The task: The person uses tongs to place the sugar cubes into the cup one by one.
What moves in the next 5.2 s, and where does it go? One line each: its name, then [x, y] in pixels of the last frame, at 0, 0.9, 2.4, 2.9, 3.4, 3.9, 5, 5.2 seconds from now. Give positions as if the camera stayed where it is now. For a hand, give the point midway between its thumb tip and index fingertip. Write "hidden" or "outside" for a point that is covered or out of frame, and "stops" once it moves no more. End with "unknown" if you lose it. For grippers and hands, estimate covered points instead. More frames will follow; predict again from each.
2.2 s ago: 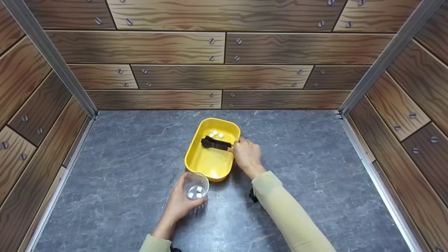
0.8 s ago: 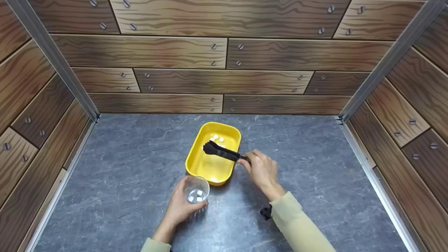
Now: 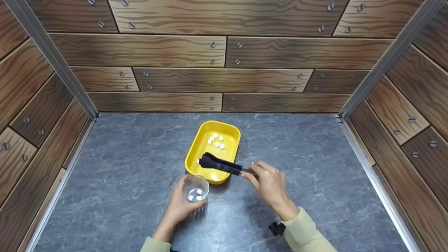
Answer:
black kitchen tongs: [225, 167] [226, 171] [229, 151] [228, 143] [229, 141] [229, 146] [226, 149] [226, 149]
white sugar cube: [198, 162] [192, 192] stops
right hand: [250, 175] [252, 179] [251, 160] [250, 151] [251, 149] [249, 152] [245, 154] [245, 154]

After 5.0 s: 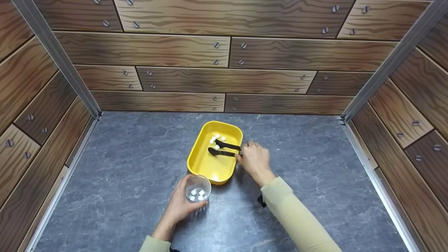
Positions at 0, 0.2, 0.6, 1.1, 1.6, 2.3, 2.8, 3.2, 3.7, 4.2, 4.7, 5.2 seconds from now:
black kitchen tongs: [228, 150] [228, 150] [228, 150] [228, 151] [228, 149] [228, 148] [230, 150] [231, 156] [228, 169] [224, 182] [227, 174] [233, 164]
white sugar cube: [217, 147] [217, 147] [216, 148] hidden hidden hidden hidden hidden hidden hidden [197, 195] [197, 195]
right hand: [247, 155] [247, 155] [246, 156] [246, 157] [247, 157] [249, 156] [252, 159] [253, 165] [251, 176] [247, 187] [251, 181] [255, 173]

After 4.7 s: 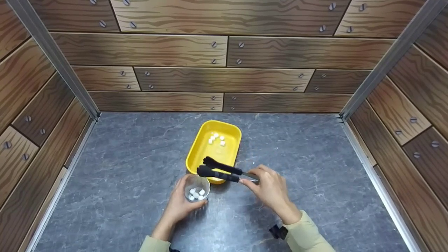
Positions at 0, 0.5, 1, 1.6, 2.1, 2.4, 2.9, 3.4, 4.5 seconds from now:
black kitchen tongs: [226, 173] [231, 163] [233, 152] [234, 148] [234, 148] [233, 147] [231, 147] stops
right hand: [250, 180] [254, 172] [254, 160] [255, 157] [254, 155] [252, 154] [249, 154] stops

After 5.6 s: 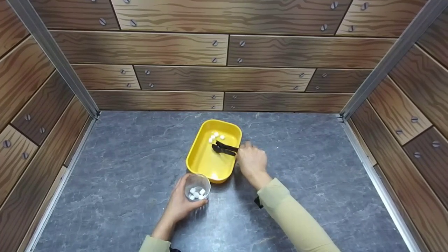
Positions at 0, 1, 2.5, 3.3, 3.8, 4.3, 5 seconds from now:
black kitchen tongs: [229, 150] [222, 152] [227, 168] [225, 178] [234, 163] [231, 155] [227, 153]
white sugar cube: [219, 147] hidden hidden [197, 195] stops
right hand: [249, 156] [244, 159] [251, 179] [249, 185] [255, 173] [253, 167] [249, 162]

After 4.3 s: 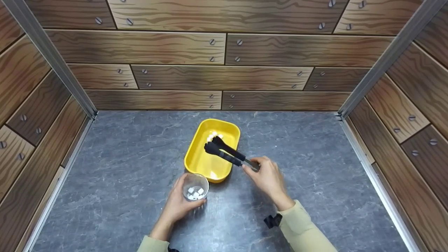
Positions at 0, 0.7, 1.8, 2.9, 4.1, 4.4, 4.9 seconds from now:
black kitchen tongs: [230, 154] [226, 153] [226, 149] [222, 144] stops
right hand: [251, 166] [247, 161] [245, 155] [240, 151] stops

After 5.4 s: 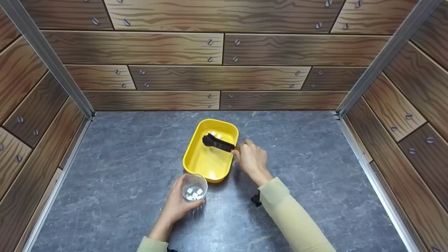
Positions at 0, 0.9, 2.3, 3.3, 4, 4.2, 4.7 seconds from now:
black kitchen tongs: [222, 145] [227, 150] [222, 178] [228, 159] [229, 141] [229, 138] [225, 140]
right hand: [241, 153] [249, 159] [246, 185] [250, 168] [250, 151] [250, 148] [246, 149]

